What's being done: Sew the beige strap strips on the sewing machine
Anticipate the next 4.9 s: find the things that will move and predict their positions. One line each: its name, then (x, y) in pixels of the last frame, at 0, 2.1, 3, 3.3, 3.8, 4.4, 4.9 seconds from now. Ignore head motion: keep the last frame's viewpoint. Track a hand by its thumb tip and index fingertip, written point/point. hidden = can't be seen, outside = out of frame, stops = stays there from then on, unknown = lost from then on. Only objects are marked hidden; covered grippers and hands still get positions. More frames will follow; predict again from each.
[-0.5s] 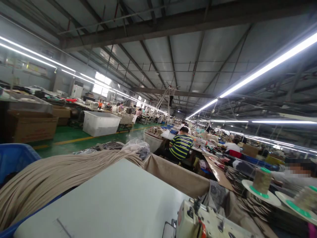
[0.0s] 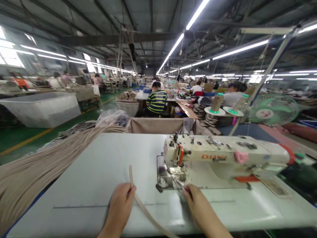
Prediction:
beige strap strip: (146, 213) (142, 206) (180, 230) (179, 220) (177, 212) stops
small metal thread snips: (182, 186) hidden (173, 220) (172, 215) (171, 207) (170, 198) (170, 199)
left hand: (134, 187)/(133, 194) (143, 195)/(142, 183) (161, 186)/(158, 178) (156, 186)/(157, 179) (157, 185)/(157, 176) (166, 190)/(166, 173) (165, 184)/(168, 173)
right hand: (186, 192)/(183, 194) (154, 237)/(144, 233) (170, 209)/(164, 200) (171, 199)/(167, 192) (171, 192)/(167, 184) stops

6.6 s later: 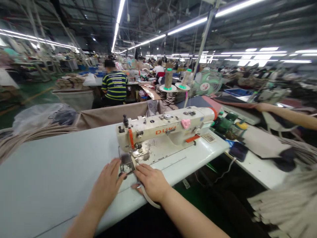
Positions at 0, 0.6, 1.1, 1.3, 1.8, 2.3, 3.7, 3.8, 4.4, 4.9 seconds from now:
beige strap strip: (144, 191) (143, 191) (143, 192) (143, 192) (143, 193) (143, 194) (143, 193) (143, 193) (135, 164) (135, 164)
left hand: (126, 174)/(122, 160) (132, 178)/(133, 168) (131, 181)/(134, 168) stops
right hand: (134, 188)/(134, 171) (134, 188)/(135, 175) stops

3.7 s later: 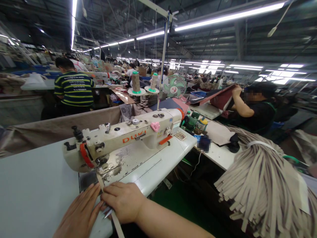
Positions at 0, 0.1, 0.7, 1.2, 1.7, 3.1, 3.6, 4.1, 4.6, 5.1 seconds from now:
beige strap strip: (113, 216) (114, 215) (101, 183) (101, 182) (100, 181) hidden hidden (80, 146) (62, 156) (56, 167)
small metal thread snips: (108, 213) (109, 213) (109, 213) (108, 211) (112, 205) (124, 190) stops
left hand: (99, 207)/(100, 188) (99, 208)/(99, 188) (99, 207)/(99, 188) (99, 207)/(100, 187) (102, 204)/(101, 186) (92, 182)/(99, 175) (94, 165)/(100, 161) (95, 166)/(100, 161) (91, 173)/(92, 172) (90, 182)/(92, 182)
right hand: (100, 213)/(103, 200) (101, 213)/(103, 200) (103, 212)/(103, 200) (103, 210)/(102, 198) (111, 203)/(104, 194) (129, 185)/(118, 181) stops

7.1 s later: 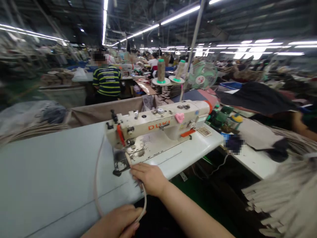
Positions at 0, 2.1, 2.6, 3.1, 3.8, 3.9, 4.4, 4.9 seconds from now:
beige strap strip: (101, 210) (140, 199) (139, 198) (135, 195) (139, 195) (140, 195) (136, 196) (135, 198)
small metal thread snips: (140, 184) (137, 184) (137, 184) (137, 183) (141, 188) (143, 190) (147, 191) (140, 198)
right hand: (134, 179)/(128, 173) (133, 182)/(129, 176) (134, 183)/(129, 176) (135, 183)/(129, 175) (137, 189)/(131, 181) (140, 191)/(133, 182) (148, 194)/(144, 190) (144, 201)/(142, 199)

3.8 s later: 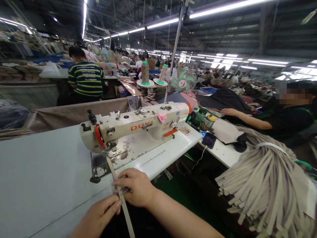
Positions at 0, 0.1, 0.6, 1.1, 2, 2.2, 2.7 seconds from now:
beige strap strip: (121, 197) (122, 197) (118, 199) (116, 201) (115, 201) (113, 203) (112, 203)
small metal thread snips: (124, 190) (125, 192) (130, 191) (122, 200) (122, 203) (122, 207) (118, 211)
left hand: (122, 199)/(117, 213) (122, 201)/(117, 215) (116, 206)/(117, 216) (113, 211)/(114, 220) (109, 222)/(111, 231) (108, 224)/(109, 234) (110, 220)/(110, 233)
right hand: (120, 192)/(113, 184) (123, 193)/(114, 185) (131, 195)/(126, 191) (126, 202)/(125, 200) (126, 202)/(128, 203) (126, 206)/(129, 207) (121, 209)/(125, 210)

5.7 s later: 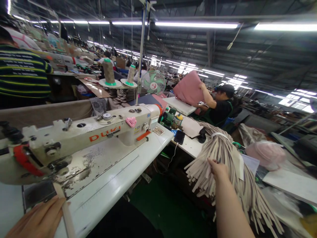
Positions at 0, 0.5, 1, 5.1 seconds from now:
beige strap strip: hidden hidden (65, 199) (59, 194)
right hand: (208, 157)/(211, 160) (173, 168)/(176, 171) (163, 172)/(167, 174) (70, 210)/(69, 196)

